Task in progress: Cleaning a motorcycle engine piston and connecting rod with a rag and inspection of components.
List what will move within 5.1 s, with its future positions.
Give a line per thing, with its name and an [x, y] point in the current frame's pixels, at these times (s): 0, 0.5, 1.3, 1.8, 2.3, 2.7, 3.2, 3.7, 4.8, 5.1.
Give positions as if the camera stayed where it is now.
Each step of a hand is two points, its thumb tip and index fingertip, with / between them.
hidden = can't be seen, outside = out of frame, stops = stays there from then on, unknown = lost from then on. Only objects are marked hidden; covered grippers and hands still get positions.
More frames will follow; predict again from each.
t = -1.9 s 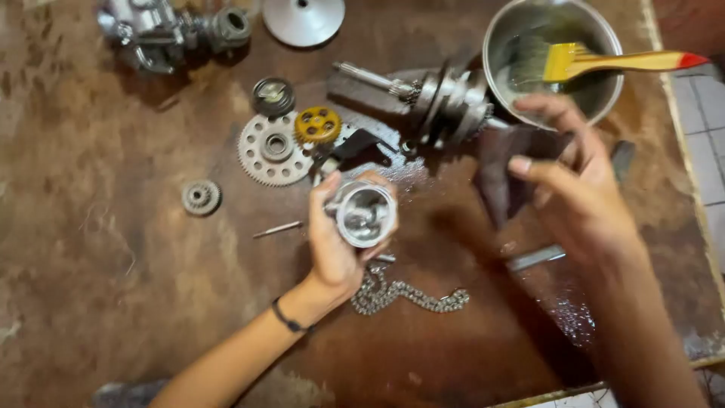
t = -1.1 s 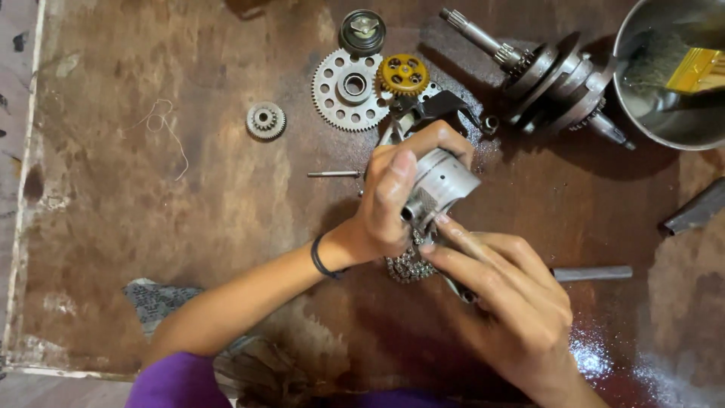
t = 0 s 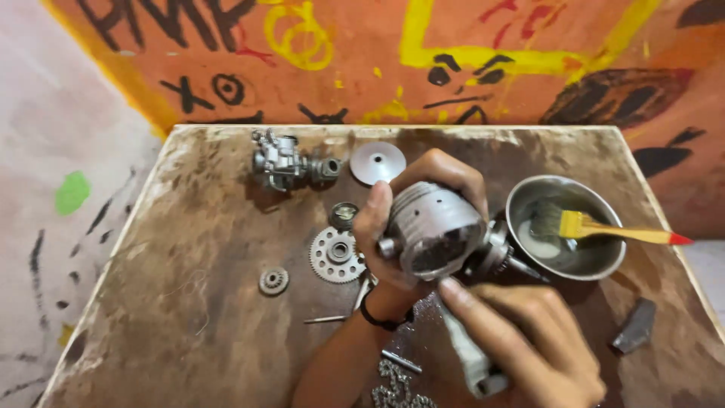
silver engine piston with wrist pin: [433, 230] [475, 228] [444, 199] [464, 210] [484, 212] [487, 207] [471, 203] [481, 204] [514, 217] [515, 222]
folded sandpaper sheet, dark with pale backing: [469, 346] [481, 323] [566, 290] [507, 294] [555, 273] [521, 305] [555, 268] [513, 283] [507, 302] [494, 323]
left hand: [371, 187]/[461, 213] [427, 192]/[499, 217] [397, 151]/[467, 178] [413, 159]/[486, 194] [445, 158]/[511, 179] [451, 158]/[507, 177] [434, 143]/[492, 203] [433, 162]/[497, 186] [470, 167]/[523, 203] [465, 173]/[514, 180]
right hand: [471, 339]/[471, 279] [475, 298]/[487, 260] [553, 288]/[537, 238] [491, 256]/[488, 237] [517, 259]/[507, 237] [523, 270]/[496, 250] [513, 252]/[504, 227] [503, 271]/[510, 206] [504, 266]/[491, 233] [498, 296]/[485, 243]

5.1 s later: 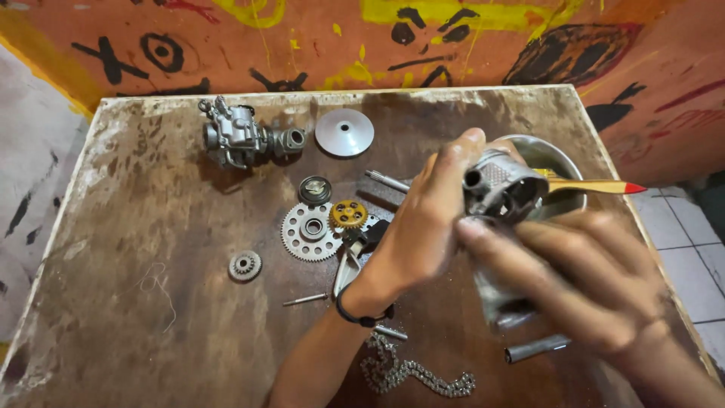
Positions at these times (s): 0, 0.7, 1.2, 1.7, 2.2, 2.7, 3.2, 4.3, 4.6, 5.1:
silver engine piston with wrist pin: [505, 188] [501, 187] [477, 176] [487, 176] [483, 171] [476, 180] [457, 178] [461, 194] [467, 202] [477, 212]
folded sandpaper sheet, dark with pale backing: [501, 292] [502, 297] [560, 256] [522, 211] [542, 200] [535, 231] [527, 244] [535, 290] [541, 308] [553, 319]
left hand: [453, 139]/[499, 145] [454, 151]/[497, 143] [424, 125]/[489, 128] [427, 116]/[492, 138] [433, 119]/[491, 155] [419, 129]/[489, 153] [389, 123]/[471, 153] [395, 138]/[473, 183] [403, 135]/[483, 194] [410, 144]/[501, 194]
right hand: [499, 264]/[487, 210] [497, 277]/[482, 216] [553, 243]/[539, 191] [543, 194]/[508, 149] [540, 184]/[526, 155] [534, 189]/[526, 166] [531, 224]/[526, 188] [510, 260]/[525, 210] [515, 280]/[535, 234] [519, 312]/[545, 252]

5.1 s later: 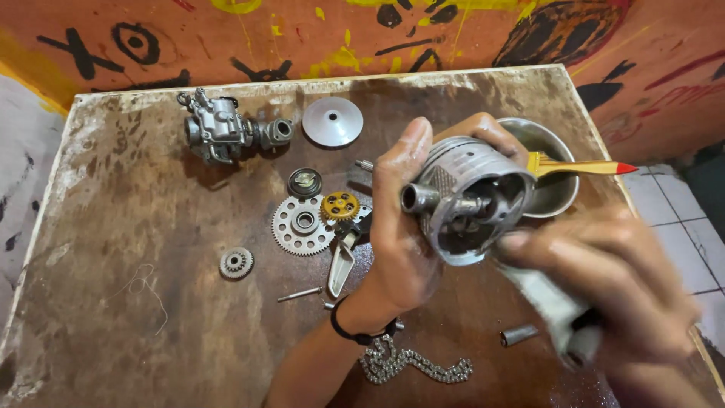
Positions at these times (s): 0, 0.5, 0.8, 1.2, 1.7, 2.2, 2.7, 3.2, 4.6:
silver engine piston with wrist pin: [475, 199] [496, 207] [514, 221] [514, 223] [515, 227] [518, 230] [524, 244] [542, 260] [446, 177]
folded sandpaper sheet, dark with pale backing: [557, 308] [589, 308] [587, 333] [592, 323] [576, 345] [549, 341] [560, 347] [572, 338] [569, 209]
left hand: [402, 128]/[500, 179] [437, 131]/[514, 201] [464, 137]/[526, 199] [463, 138]/[535, 195] [466, 139]/[534, 204] [462, 153]/[526, 203] [461, 187]/[538, 216] [504, 211]/[546, 203] [371, 124]/[465, 152]
right hand: [521, 302]/[548, 239] [528, 272]/[545, 234] [537, 312]/[558, 258] [535, 328]/[548, 261] [525, 315]/[543, 260] [554, 353]/[550, 269] [537, 323]/[559, 278] [548, 301]/[562, 262] [569, 219]/[520, 222]

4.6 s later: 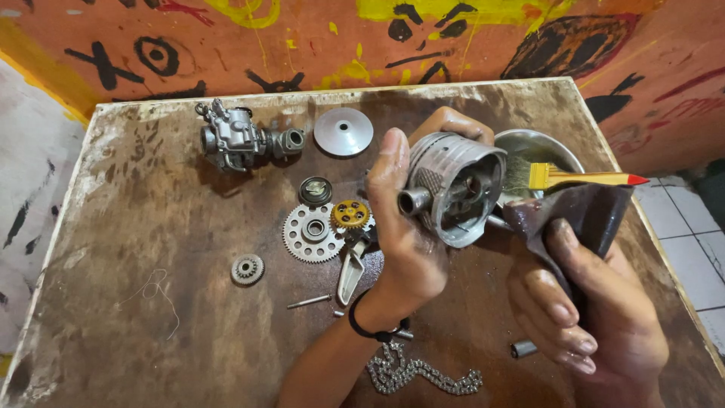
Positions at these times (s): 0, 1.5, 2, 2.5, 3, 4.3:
silver engine piston with wrist pin: [453, 188] [500, 276] [494, 229] [483, 201] [473, 202] [465, 184]
folded sandpaper sheet, dark with pale backing: [575, 221] [504, 371] [532, 322] [491, 325] [543, 312] [627, 280]
left hand: [380, 137]/[471, 164] [430, 248]/[529, 223] [433, 176]/[529, 214] [424, 143]/[510, 180] [415, 139]/[504, 188] [417, 120]/[493, 179]
right hand: [575, 230]/[527, 233] [501, 339]/[529, 299] [484, 297]/[502, 242] [494, 320]/[497, 254] [507, 279]/[509, 221] [538, 227]/[551, 194]

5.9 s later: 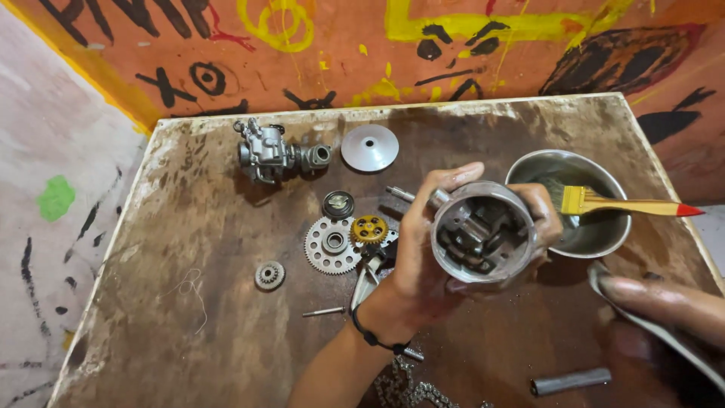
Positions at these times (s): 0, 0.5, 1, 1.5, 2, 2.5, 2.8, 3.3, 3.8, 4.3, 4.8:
silver engine piston with wrist pin: [483, 232] [514, 249] [495, 262] [505, 205] [433, 256] [432, 289] [441, 284] [417, 285] [428, 296] [457, 196] [474, 241]
folded sandpaper sheet, dark with pale backing: [657, 331] [615, 309] [573, 283] [557, 270] [471, 349] [468, 383] [453, 363] [476, 384] [458, 401] [595, 330] [475, 324]
left hand: [463, 163]/[527, 243] [475, 181]/[555, 244] [459, 285]/[495, 208] [448, 168]/[508, 165] [354, 242]/[448, 224] [352, 285]/[461, 255] [378, 277]/[469, 232] [359, 271]/[455, 243] [364, 278]/[470, 262] [415, 162]/[467, 184] [441, 181]/[502, 230]
right hand: [681, 311]/[658, 295] [578, 301]/[565, 269] [545, 281]/[526, 282] [520, 248]/[533, 232] [469, 353]/[440, 283] [462, 380]/[463, 308] [464, 374]/[450, 304] [492, 374]/[469, 294] [472, 227]/[456, 188] [571, 305]/[556, 251] [470, 324]/[474, 271]

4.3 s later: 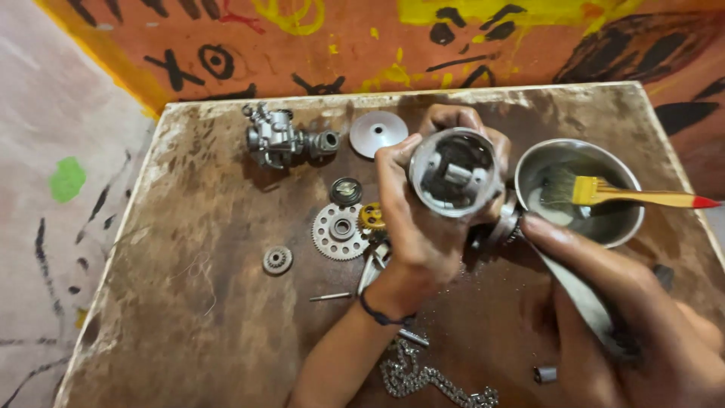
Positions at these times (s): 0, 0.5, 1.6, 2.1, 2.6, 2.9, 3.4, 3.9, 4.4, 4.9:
silver engine piston with wrist pin: [453, 172] [468, 214] [466, 251] [450, 235] [447, 250] [456, 255] [450, 203] [470, 200] [476, 205] [490, 215]
folded sandpaper sheet, dark with pale backing: [586, 300] [470, 297] [458, 317] [462, 321] [467, 325] [469, 328] [581, 253] [476, 302] [478, 295] [536, 277]
left hand: [412, 140]/[462, 160] [435, 155]/[497, 204] [429, 199]/[488, 229] [424, 184]/[490, 230] [403, 196]/[478, 236] [403, 215]/[483, 233] [401, 147]/[462, 178] [432, 144]/[485, 178] [432, 143]/[498, 188] [440, 147]/[517, 210]
right hand: [564, 278]/[549, 225] [466, 298]/[470, 246] outside/[451, 374] unknown

